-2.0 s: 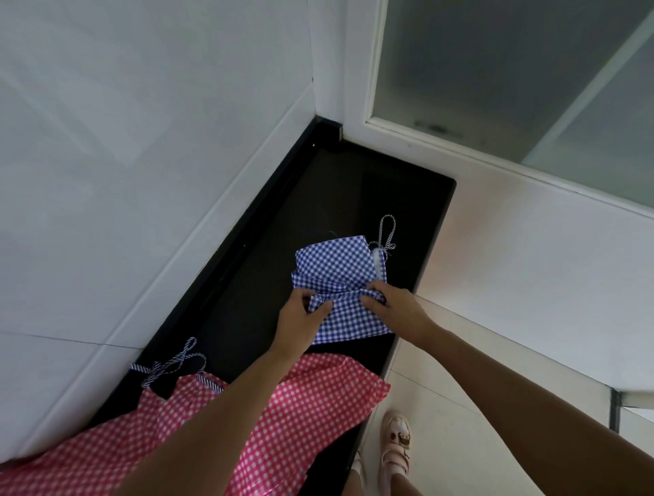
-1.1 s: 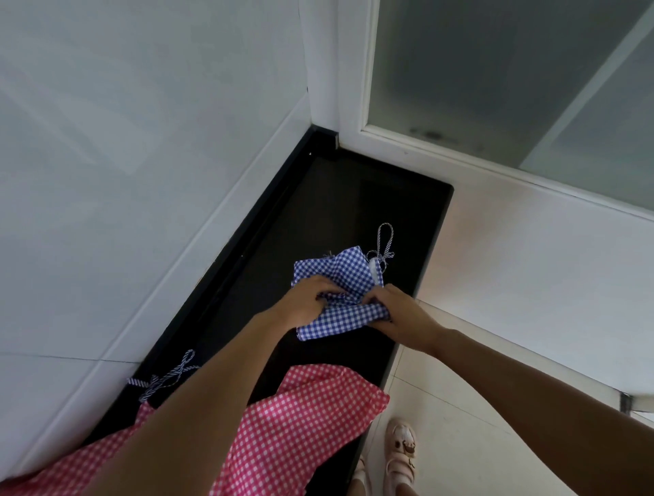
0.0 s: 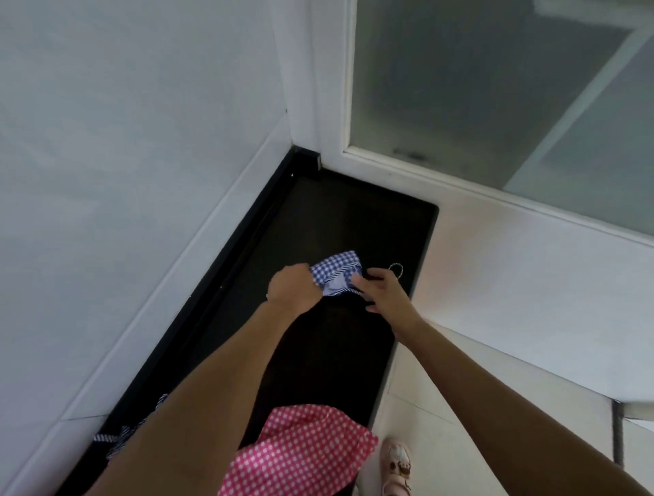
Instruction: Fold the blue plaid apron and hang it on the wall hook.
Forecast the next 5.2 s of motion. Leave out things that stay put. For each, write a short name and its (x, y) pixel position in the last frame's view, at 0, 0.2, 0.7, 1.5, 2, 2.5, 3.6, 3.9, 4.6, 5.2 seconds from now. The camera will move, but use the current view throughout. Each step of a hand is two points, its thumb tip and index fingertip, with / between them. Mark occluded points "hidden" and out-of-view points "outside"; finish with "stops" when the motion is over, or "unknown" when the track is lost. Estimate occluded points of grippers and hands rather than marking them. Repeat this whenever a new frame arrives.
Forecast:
blue plaid apron: (333, 275) (340, 303) (383, 326) (393, 390) (358, 383) (342, 312) (393, 428) outside (374, 345) (424, 456)
left hand: (317, 284)/(310, 286) (337, 317)/(333, 318) (398, 318)/(383, 322) (451, 466)/(415, 360) (364, 356)/(332, 325) (366, 294)/(340, 292) unknown
right hand: (351, 275)/(362, 274) (371, 305)/(387, 295) (411, 345)/(418, 294) (550, 277)/(584, 325) outside (436, 381)/(397, 372) (431, 423)/(430, 363) (454, 359)/(444, 377) (417, 349)/(424, 357) (569, 372)/(546, 351)

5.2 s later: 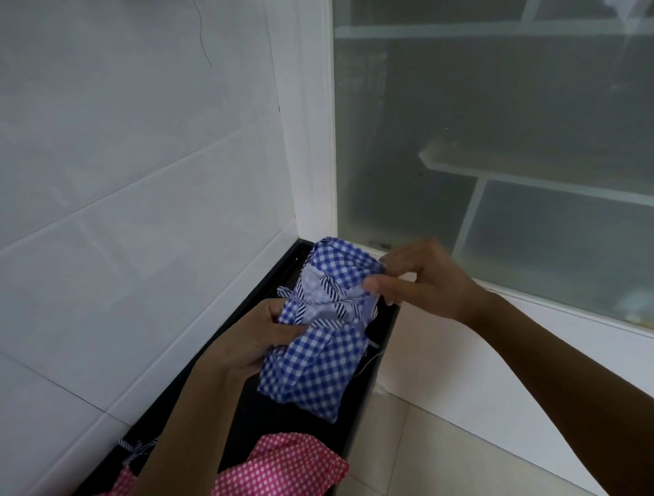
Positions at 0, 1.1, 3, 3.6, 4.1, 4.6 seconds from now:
blue plaid apron: (324, 327) (340, 321) (344, 323) (341, 318) (339, 321) (330, 322)
left hand: (325, 329)/(333, 323) (354, 311)/(342, 315) (346, 334)/(365, 311) (348, 332)/(353, 316) (346, 332)/(344, 309) (337, 290)/(336, 285)
right hand: (358, 276)/(381, 296) (347, 291)/(340, 292) (392, 257)/(365, 230) (355, 286)/(345, 250) (339, 294)/(337, 263) (342, 301)/(344, 270)

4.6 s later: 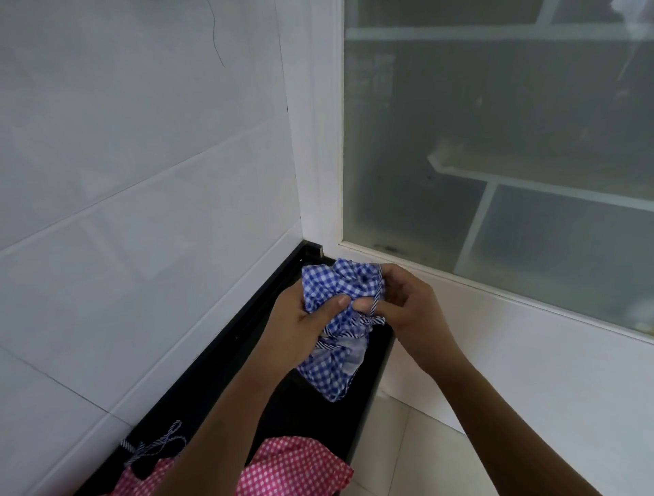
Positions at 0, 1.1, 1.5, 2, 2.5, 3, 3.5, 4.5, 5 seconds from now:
blue plaid apron: (340, 326) (333, 367) (322, 380) (306, 243) (240, 150) (280, 121) (311, 25) outside outside
left hand: (348, 294)/(347, 289) (338, 316)/(359, 325) (347, 336)/(319, 348) (307, 278)/(299, 233) (230, 165)/(213, 141) (280, 145)/(264, 108) (315, 34)/(305, 13) outside outside
right hand: (354, 306)/(355, 274) (354, 326)/(346, 306) (329, 360)/(329, 333) (317, 231)/(313, 215) (238, 124)/(217, 114) (291, 105)/(267, 79) outside outside outside

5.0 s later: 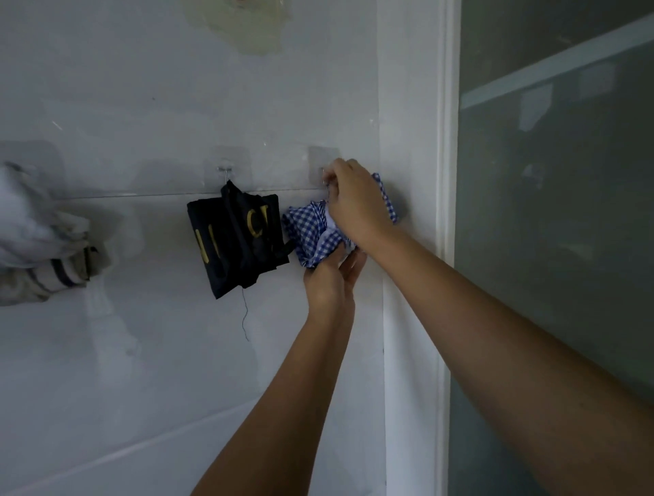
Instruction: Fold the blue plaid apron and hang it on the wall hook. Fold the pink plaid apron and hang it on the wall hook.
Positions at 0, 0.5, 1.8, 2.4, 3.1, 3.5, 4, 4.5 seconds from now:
left hand: (349, 246)/(340, 235) (267, 495)/(266, 463) outside outside outside outside outside outside
right hand: (338, 189)/(329, 181) (331, 469)/(309, 456) outside outside outside outside outside outside

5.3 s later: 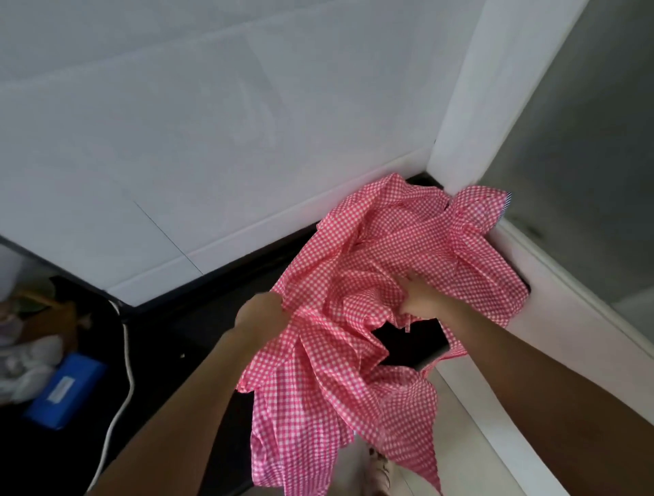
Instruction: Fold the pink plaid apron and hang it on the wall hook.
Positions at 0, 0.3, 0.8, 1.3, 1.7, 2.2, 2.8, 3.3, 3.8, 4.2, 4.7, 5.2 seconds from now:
pink plaid apron: (358, 307) (358, 291) (350, 310) (328, 317) (314, 327) (294, 338) (293, 346) (310, 336) (307, 336) (298, 345) (299, 351) (292, 353)
left hand: (287, 305)/(278, 319) (247, 233)/(207, 214) (282, 381)/(281, 384) (203, 302)/(179, 288) (259, 415)/(233, 355) (119, 378)/(102, 353) (246, 398)/(225, 390) (220, 377)/(181, 338) (237, 387)/(226, 376) (236, 447)/(235, 447) (200, 399)/(172, 375) (194, 411)/(177, 383)
right hand: (394, 312)/(390, 273) (369, 282)/(376, 254) (374, 333)/(357, 287) (377, 329)/(356, 287) (307, 321)/(302, 283) (309, 336)/(313, 306) (292, 308)/(302, 273) (307, 290)/(314, 258) (317, 370)/(312, 354) (314, 292)/(311, 291) (313, 316)/(312, 317) (361, 296)/(366, 292)

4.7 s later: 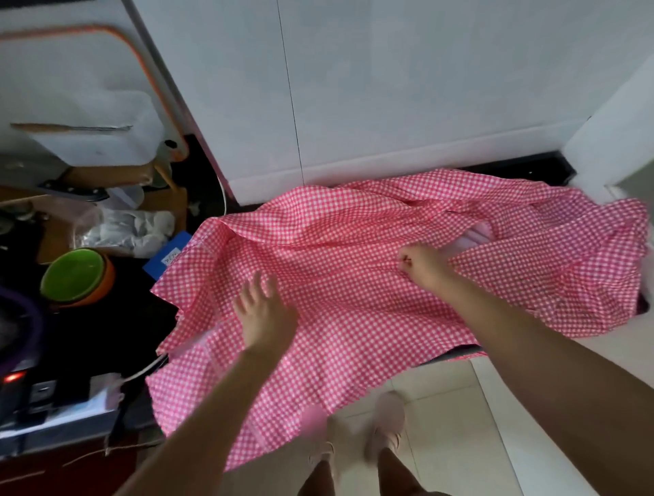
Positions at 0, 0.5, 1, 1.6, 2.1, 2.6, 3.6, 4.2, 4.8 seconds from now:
pink plaid apron: (383, 291) (375, 291) (367, 295) (372, 285) (361, 283) (367, 285) (406, 270) (417, 268) (454, 247)
left hand: (288, 302)/(267, 274) (281, 311)/(266, 284) (272, 316)/(257, 288) (410, 291)/(398, 265) (392, 295)/(379, 268) (393, 290)/(383, 268) (462, 266)/(459, 254) (480, 272)/(491, 251) (543, 191)/(542, 189)
right hand: (401, 264)/(399, 265) (456, 259)/(459, 258) (478, 265)/(489, 253) (576, 265)/(571, 255) (512, 254)/(537, 240) (605, 234)/(607, 221) (599, 208)/(594, 201) (581, 224)/(590, 212) (591, 179)/(574, 160)

